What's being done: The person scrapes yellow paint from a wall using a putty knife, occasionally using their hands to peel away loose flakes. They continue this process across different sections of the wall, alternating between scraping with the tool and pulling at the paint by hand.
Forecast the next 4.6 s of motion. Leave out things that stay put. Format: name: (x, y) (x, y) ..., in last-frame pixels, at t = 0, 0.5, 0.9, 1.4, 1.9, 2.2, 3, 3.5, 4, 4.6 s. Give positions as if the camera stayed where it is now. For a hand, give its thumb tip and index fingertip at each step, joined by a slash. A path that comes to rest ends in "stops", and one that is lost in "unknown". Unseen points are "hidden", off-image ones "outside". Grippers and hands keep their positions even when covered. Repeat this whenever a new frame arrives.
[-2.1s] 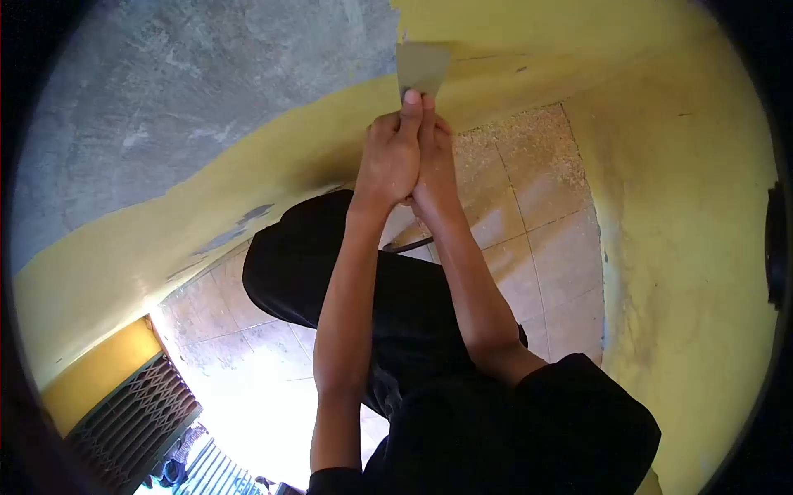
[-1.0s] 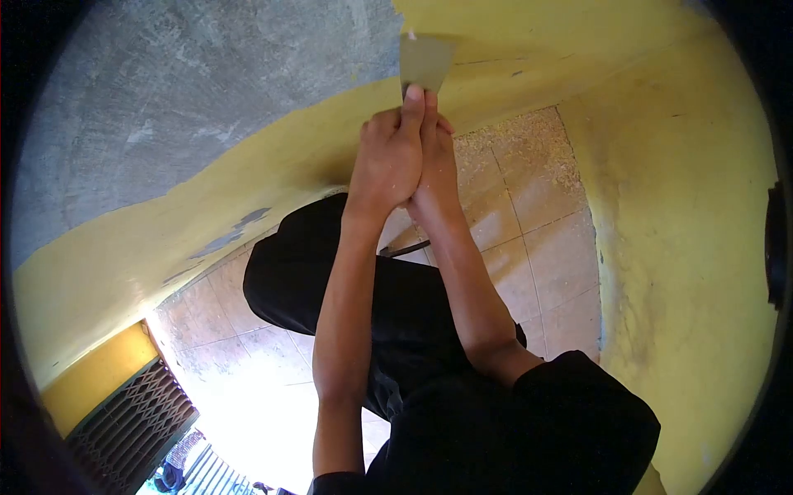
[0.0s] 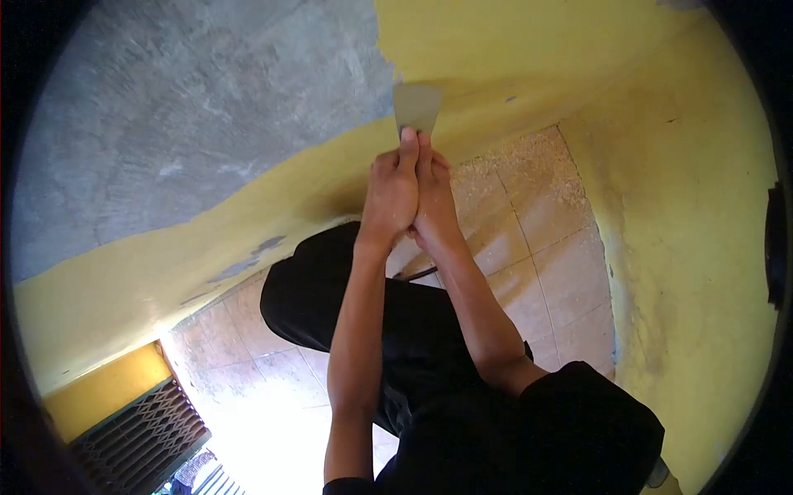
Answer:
metal putty knife with pale handle: (416, 115) (420, 106) (423, 106) (423, 101) (420, 89) (425, 78) (418, 98) (412, 83) (431, 88) (437, 71)
left hand: (412, 121)/(438, 165) (412, 122)/(436, 169) (415, 114)/(440, 160) (415, 108)/(447, 158) (405, 105)/(437, 155) (410, 104)/(446, 152) (411, 104)/(441, 151) (399, 103)/(441, 154) (421, 101)/(450, 155) (423, 86)/(452, 142)
right hand: (425, 130)/(394, 172) (432, 131)/(393, 165) (430, 125)/(402, 148) (433, 118)/(400, 143) (423, 121)/(389, 142) (442, 112)/(397, 140) (427, 112)/(393, 146) (422, 114)/(389, 150) (442, 116)/(401, 141) (451, 98)/(407, 137)

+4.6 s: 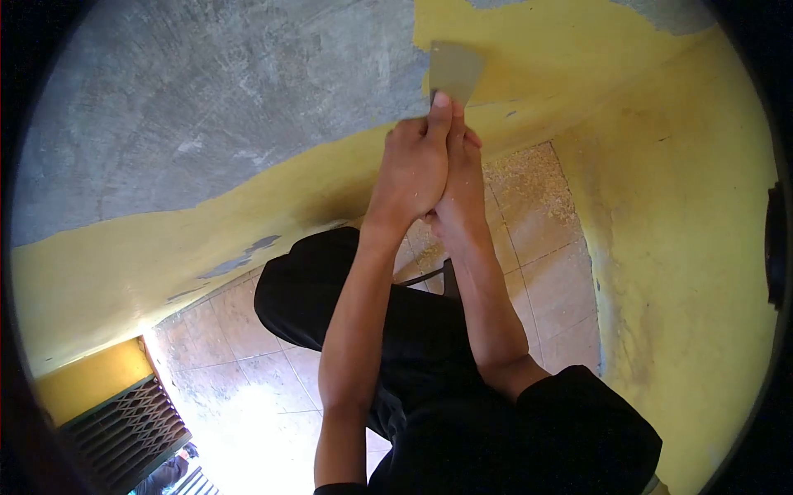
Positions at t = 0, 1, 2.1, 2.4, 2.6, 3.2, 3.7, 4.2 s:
metal putty knife with pale handle: (454, 80) (450, 87) (450, 69) (442, 76) (441, 88) (450, 75) (451, 74) (451, 64)
left hand: (441, 93)/(461, 146) (444, 94)/(472, 148) (437, 94)/(470, 150) (431, 100)/(465, 155) (430, 99)/(463, 150) (439, 83)/(473, 140) (445, 76)/(476, 138) (438, 81)/(476, 145)
right hand: (465, 106)/(421, 139) (462, 108)/(412, 137) (461, 106)/(412, 137) (449, 110)/(420, 146) (451, 111)/(408, 146) (460, 98)/(416, 139) (464, 90)/(428, 122) (459, 99)/(404, 131)

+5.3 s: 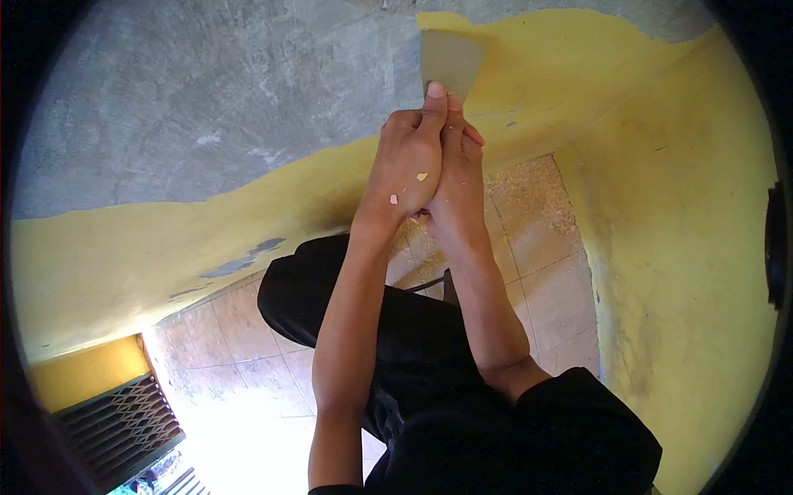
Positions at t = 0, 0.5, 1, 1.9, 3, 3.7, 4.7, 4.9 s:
metal putty knife with pale handle: (447, 71) (452, 55) (449, 64) (458, 163) (473, 215) (504, 170) (471, 224) (453, 207)
left hand: (439, 84)/(467, 145) (434, 76)/(472, 132) (439, 80)/(469, 138) (462, 184)/(462, 186) (406, 208)/(400, 208) (414, 218)/(429, 193) (411, 220)/(423, 191) (434, 234)/(462, 222)
right hand: (456, 102)/(417, 131) (463, 89)/(429, 119) (457, 95)/(420, 126) (471, 176)/(459, 199) (460, 239)/(464, 240) (476, 204)/(520, 184) (458, 249)/(468, 192) (458, 246)/(457, 196)

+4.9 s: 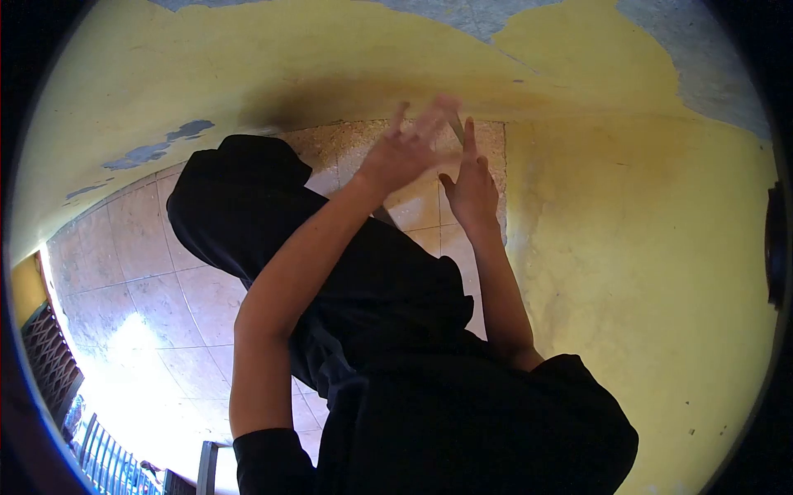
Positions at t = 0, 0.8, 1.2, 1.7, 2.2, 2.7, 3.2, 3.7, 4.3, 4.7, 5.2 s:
metal putty knife with pale handle: (460, 132) (465, 141) (449, 152) (441, 136) (454, 155) (464, 161) (457, 168) (525, 124) (501, 126) (494, 128) (500, 123)
left hand: (435, 152)/(480, 150) (431, 149)/(474, 154) (433, 164)/(443, 162) (443, 172)/(449, 148) (421, 151)/(450, 107) (423, 118)/(431, 98) (384, 82)/(379, 56) (444, 131)/(432, 68) (444, 143)/(432, 105) (448, 142)/(430, 100) (444, 145)/(431, 109)
right hand: (446, 173)/(471, 123) (444, 177)/(456, 133) (431, 184)/(444, 149) (427, 186)/(441, 151) (437, 185)/(467, 146) (456, 176)/(463, 185) (444, 179)/(445, 181) (480, 130)/(499, 129) (457, 139)/(484, 131) (437, 145)/(467, 135) (444, 143)/(471, 133)

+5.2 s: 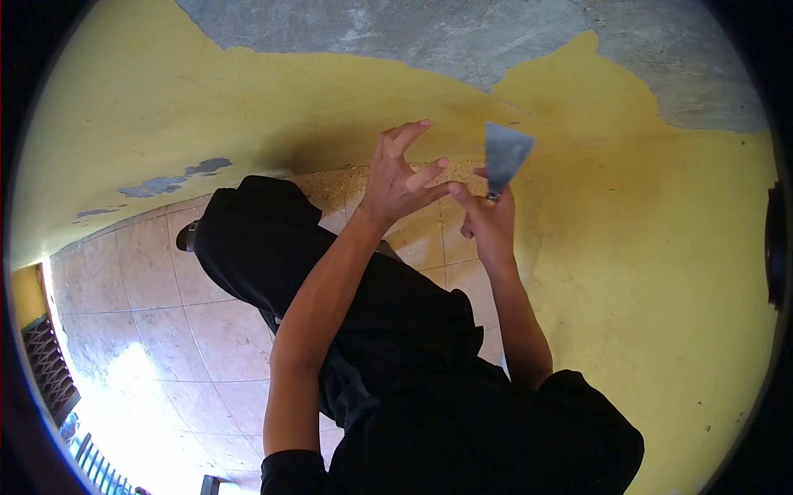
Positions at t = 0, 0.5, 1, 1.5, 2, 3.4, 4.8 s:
metal putty knife with pale handle: (502, 165) (517, 155) (516, 149) (536, 192) (686, 184) (475, 115) (493, 105)
left hand: (455, 186)/(447, 156) (453, 185)/(442, 124) (451, 197)/(445, 119) (434, 175)/(431, 158) (423, 159)/(439, 143) (476, 119)/(457, 131) (495, 110)/(473, 120)
right hand: (455, 184)/(476, 174) (478, 168)/(483, 175) (466, 172)/(497, 157) (524, 199)/(519, 208) (673, 177)/(652, 157) (482, 127)/(445, 122) (499, 117)/(462, 118)

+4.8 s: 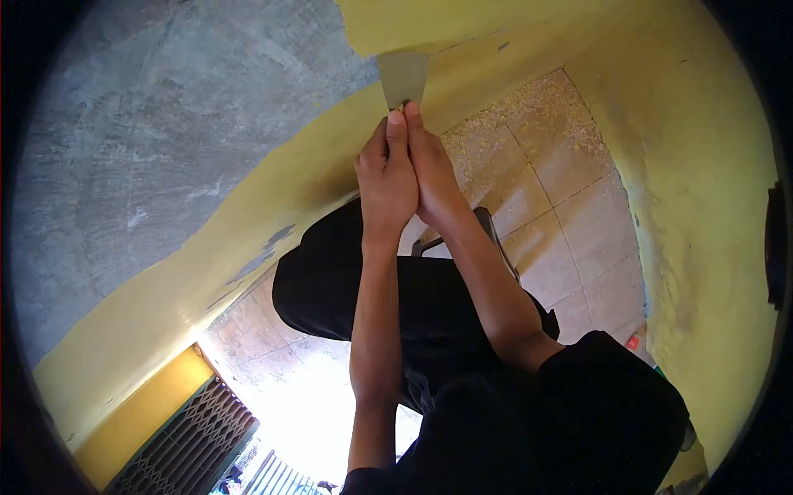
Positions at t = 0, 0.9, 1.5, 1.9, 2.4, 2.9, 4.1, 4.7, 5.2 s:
metal putty knife with pale handle: (403, 88) (446, 101) (390, 97) (390, 103) (393, 90) (395, 86) (396, 91) (391, 94) (387, 91)
left hand: (392, 107)/(402, 117) (346, 134)/(370, 126) (382, 113)/(407, 141) (381, 120)/(408, 149) (385, 110)/(409, 138) (389, 107)/(413, 136) (387, 107)/(412, 133) (382, 112)/(413, 137) (380, 112)/(404, 138)
right hand: (420, 98)/(381, 133) (426, 117)/(407, 140) (399, 117)/(366, 143) (399, 127)/(365, 150) (404, 119)/(366, 140) (409, 116)/(372, 133) (415, 107)/(378, 127) (397, 113)/(369, 139) (391, 117)/(361, 144)

